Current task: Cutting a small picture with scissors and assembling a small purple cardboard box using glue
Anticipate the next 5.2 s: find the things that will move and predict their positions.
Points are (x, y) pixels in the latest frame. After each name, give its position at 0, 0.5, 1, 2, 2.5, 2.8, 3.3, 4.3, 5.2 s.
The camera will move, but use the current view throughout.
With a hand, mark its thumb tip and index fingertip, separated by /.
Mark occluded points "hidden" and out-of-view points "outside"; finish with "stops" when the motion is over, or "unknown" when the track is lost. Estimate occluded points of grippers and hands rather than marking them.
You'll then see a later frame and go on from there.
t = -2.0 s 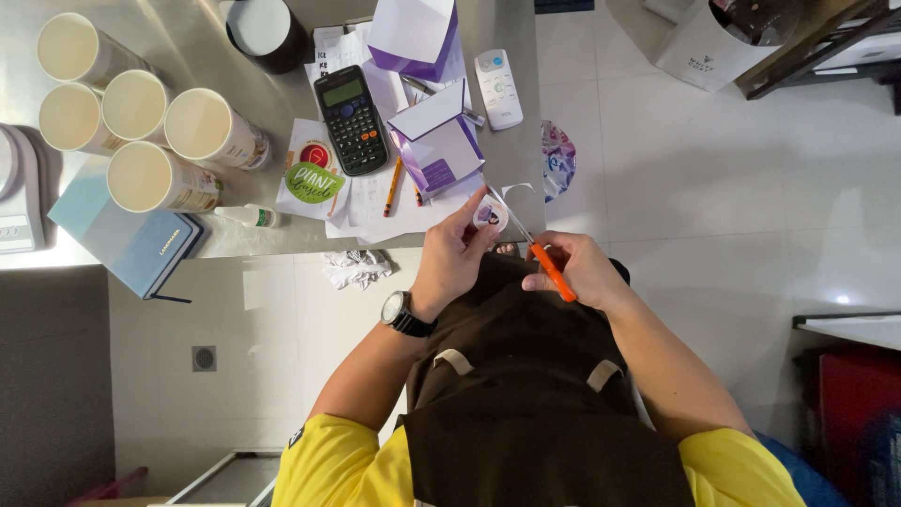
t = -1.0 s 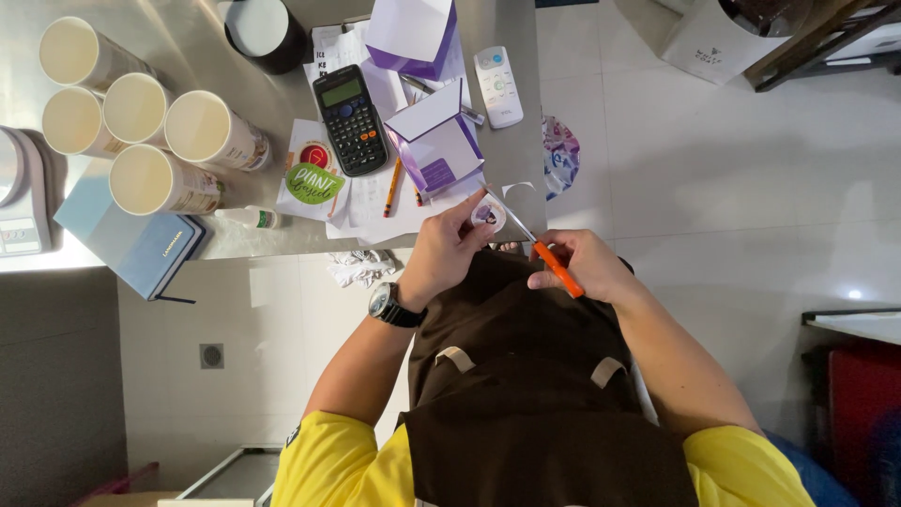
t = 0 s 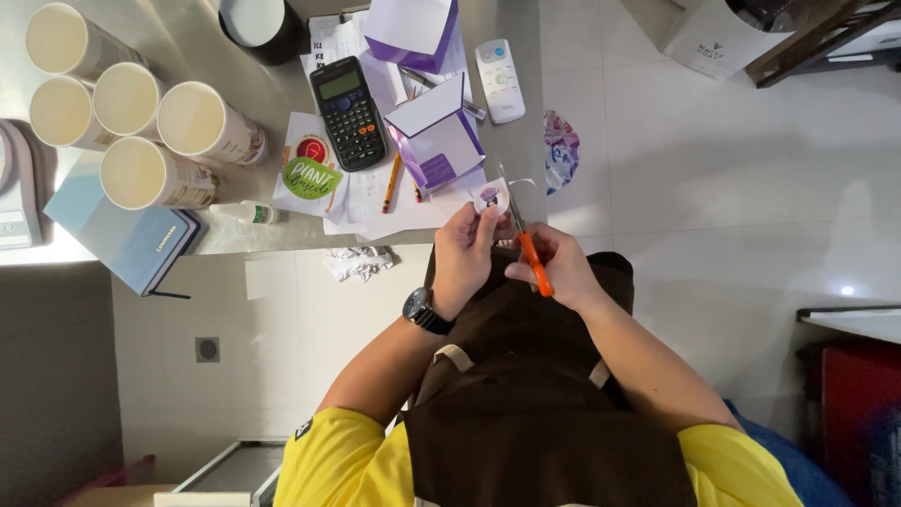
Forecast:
orange-handled scissors: (525, 237) (526, 237) (531, 239) (546, 242) (550, 243) (552, 244) (555, 245) (551, 235) (524, 231)
small round picture: (491, 197) (495, 202) (497, 203) (498, 212) (497, 217) (496, 221) (495, 223) (488, 219) (442, 224)
left hand: (492, 206)/(500, 219) (497, 211)/(502, 225) (493, 212)/(500, 225) (496, 222)/(499, 238) (495, 226)/(497, 241) (493, 228)/(493, 243) (494, 231)/(494, 246) (483, 226)/(482, 240) (429, 227)/(443, 200)
right hand: (500, 272)/(512, 245) (503, 270)/(514, 242) (510, 273)/(521, 247) (531, 281)/(537, 252) (539, 287)/(542, 253) (545, 289)/(545, 254) (550, 289)/(549, 254) (551, 277)/(548, 250) (527, 259)/(525, 251)

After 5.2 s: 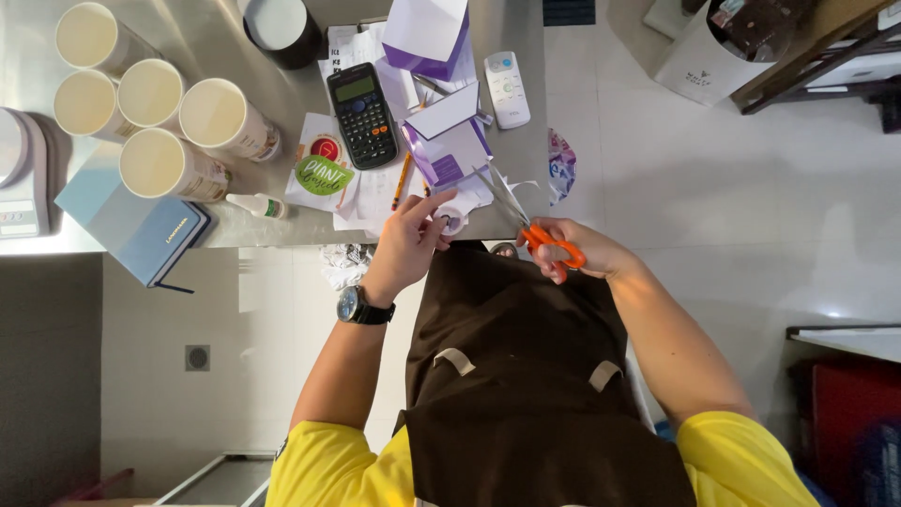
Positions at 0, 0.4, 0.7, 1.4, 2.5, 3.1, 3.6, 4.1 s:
orange-handled scissors: (529, 225) (525, 232) (525, 229) (536, 241) (609, 262) (592, 264) (545, 281) (535, 287)
small round picture: (449, 220) (440, 212) (436, 201) (437, 143) (451, 132) stops
curved white paper scrap: (524, 183) (524, 183) (524, 183) (524, 183) (533, 184) (531, 164) (505, 212) (516, 206)
left hand: (438, 221)/(452, 195) (429, 226)/(429, 198) (426, 217)/(424, 199) (421, 151)/(419, 153) (511, 199)/(525, 183) (508, 176)/(515, 175) (470, 200)/(468, 194) (494, 206)/(498, 203)
right hand: (532, 251)/(530, 246) (526, 252)/(527, 252) (551, 234)/(509, 245) (559, 253)/(513, 254) (586, 291)/(587, 265) (566, 301)/(568, 270) (531, 319)/(527, 287) (514, 319)/(519, 291)

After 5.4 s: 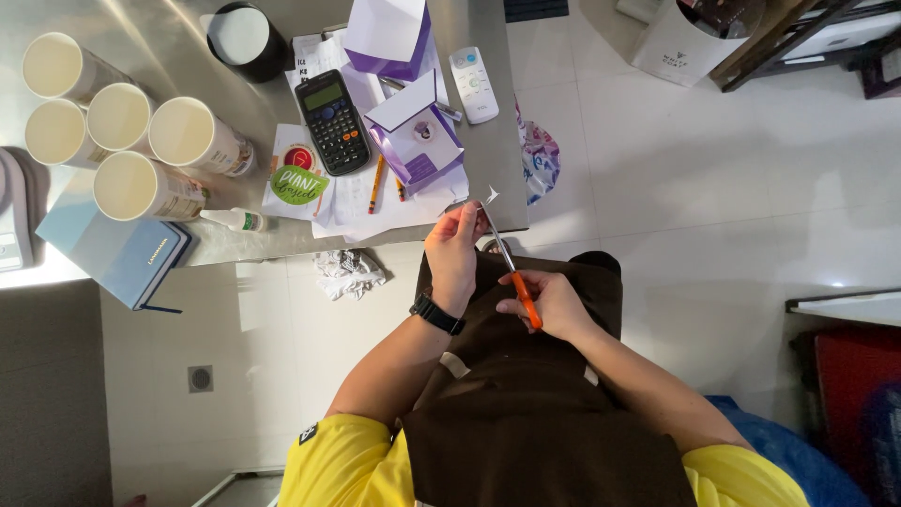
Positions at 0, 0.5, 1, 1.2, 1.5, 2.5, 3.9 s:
orange-handled scissors: (514, 273) (510, 270) (569, 159) (539, 83) (496, 39) (475, 62) (475, 62)
left hand: (470, 206)/(475, 208) (463, 205)/(468, 203) (428, 232)/(434, 223) (433, 247)/(439, 239) (413, 263)/(419, 255) (422, 275)/(426, 269) (484, 380)/(481, 379)
right hand: (499, 309)/(503, 287) (505, 296)/(497, 287) (547, 205)/(544, 178) (533, 130)/(549, 122) (513, 83)/(516, 71) (431, 276)/(429, 277) (481, 322)/(475, 325)

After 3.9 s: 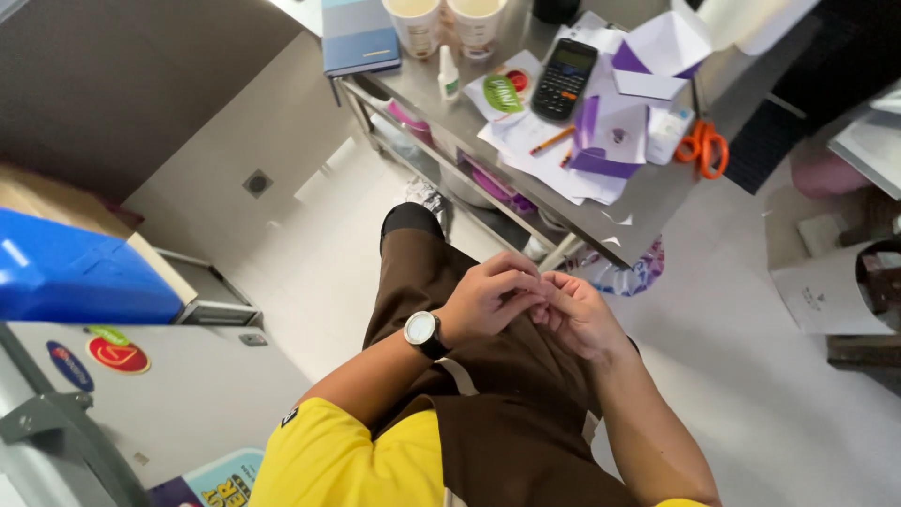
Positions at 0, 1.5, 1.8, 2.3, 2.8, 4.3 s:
purple cardboard box: (617, 127) (483, 199) (460, 230) (443, 229) (440, 200) (368, 247)
left hand: (544, 292)/(542, 291) (381, 227)/(446, 123) (368, 253)/(435, 135) (354, 256)/(418, 140) (335, 203)/(398, 137) (375, 244)/(368, 236)
right hand: (544, 284)/(535, 284) (445, 266)/(448, 242) (397, 222)/(427, 206) (404, 185)/(416, 172) (393, 185)/(390, 166) (398, 243)/(405, 240)

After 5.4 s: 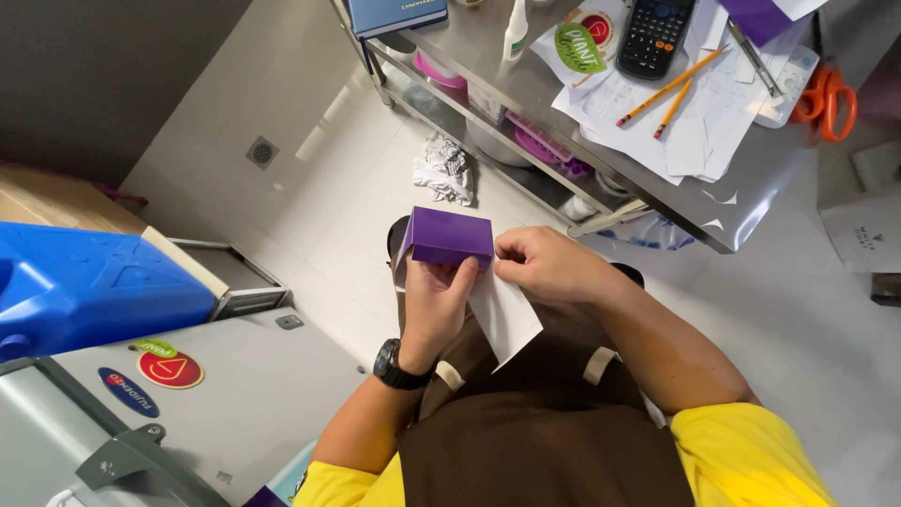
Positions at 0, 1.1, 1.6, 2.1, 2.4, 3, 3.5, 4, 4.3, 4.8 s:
purple cardboard box: (462, 268) (519, 338) (494, 356) (492, 356) (478, 353) (481, 270) (507, 309) (546, 298) (521, 301) (478, 338)
small white glue bottle: (515, 31) (515, 31) (515, 31) (515, 31) (515, 31) (459, 184) (512, 228) (541, 213) (507, 230) (486, 241)
left hand: (476, 257)/(449, 244) (462, 314)/(497, 309) (468, 319)/(495, 318) (457, 328)/(487, 318) (443, 325)/(480, 313) (451, 253)/(479, 211) (504, 282)/(536, 257) (537, 280)/(549, 246) (495, 264)/(481, 282) (463, 305)/(468, 290)
right hand: (495, 268)/(504, 279) (513, 307)/(538, 305) (550, 209)/(535, 207) (643, 90)/(651, 84) (518, 44)/outside (436, 185)/(447, 170) (517, 243)/(527, 220) (625, 194)/(639, 169) (743, 156)/(755, 155) (493, 245)/(463, 206)

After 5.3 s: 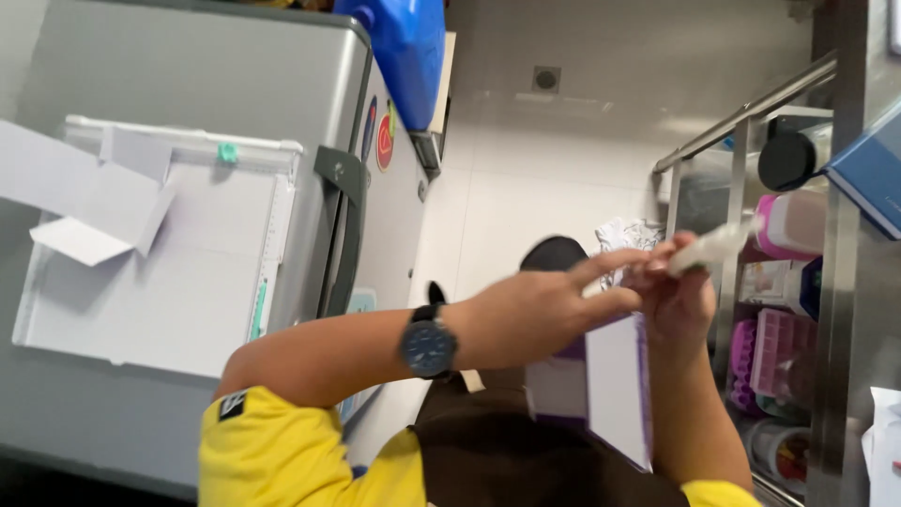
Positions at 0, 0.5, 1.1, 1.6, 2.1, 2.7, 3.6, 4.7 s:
purple cardboard box: (594, 373) (511, 377) (449, 420) (525, 398) (584, 407) (592, 385) (570, 323) (518, 238)
small white glue bottle: (708, 249) (553, 266) (532, 304) (569, 319) (618, 350) (617, 266) (705, 320) (639, 310)
left hand: (601, 318)/(632, 304) (481, 341)/(497, 337) (457, 427)/(470, 416) (477, 370)/(501, 372) (521, 394)/(546, 398) (529, 348)/(543, 357) (574, 326)/(571, 315) (537, 235)/(526, 225)
right hand: (704, 273)/(682, 233) (583, 251)/(544, 278) (554, 293)/(531, 308) (588, 319)/(574, 314) (635, 377)/(607, 346) (646, 252)/(607, 252) (765, 332)/(726, 292) (693, 319)/(646, 289)

